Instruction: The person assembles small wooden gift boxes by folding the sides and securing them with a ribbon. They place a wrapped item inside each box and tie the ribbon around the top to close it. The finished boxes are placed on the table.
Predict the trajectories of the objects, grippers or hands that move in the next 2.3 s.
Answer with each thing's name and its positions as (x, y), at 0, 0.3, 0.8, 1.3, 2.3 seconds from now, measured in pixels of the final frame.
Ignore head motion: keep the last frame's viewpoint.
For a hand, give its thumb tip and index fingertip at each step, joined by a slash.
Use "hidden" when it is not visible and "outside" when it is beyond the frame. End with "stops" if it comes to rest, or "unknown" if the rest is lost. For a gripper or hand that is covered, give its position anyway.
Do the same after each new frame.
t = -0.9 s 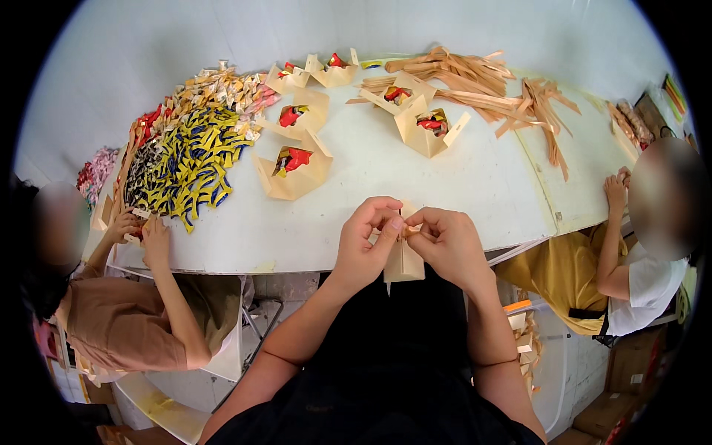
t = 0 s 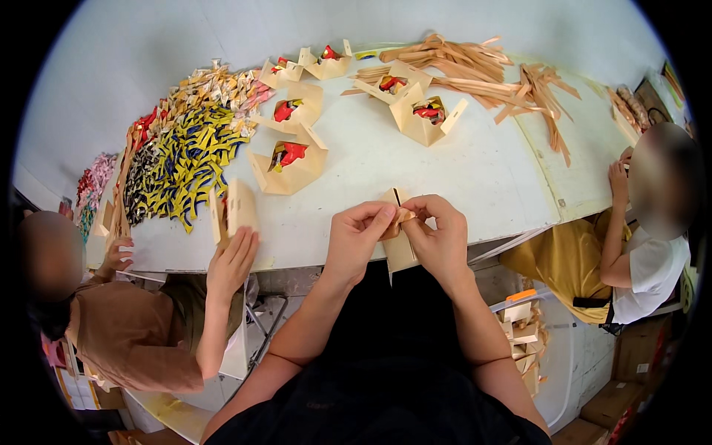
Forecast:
closed light wooden gift box: (399, 234) (403, 229) (411, 230) (416, 235) hidden
tan satin ribbon: (402, 216) (407, 216) (411, 219) (418, 226) hidden
open wooden gift box with candies: (234, 214) (234, 214) (234, 214) (234, 214) (263, 186)
left hand: (393, 212)/(401, 209) (401, 216)/(407, 211) (401, 219)/(409, 220) (388, 223)/(394, 226) (236, 186)/(248, 190)
right hand: (405, 216)/(408, 206) (408, 211)/(410, 208) (418, 224)/(418, 217) (452, 222)/(451, 227) (472, 350)/(482, 338)

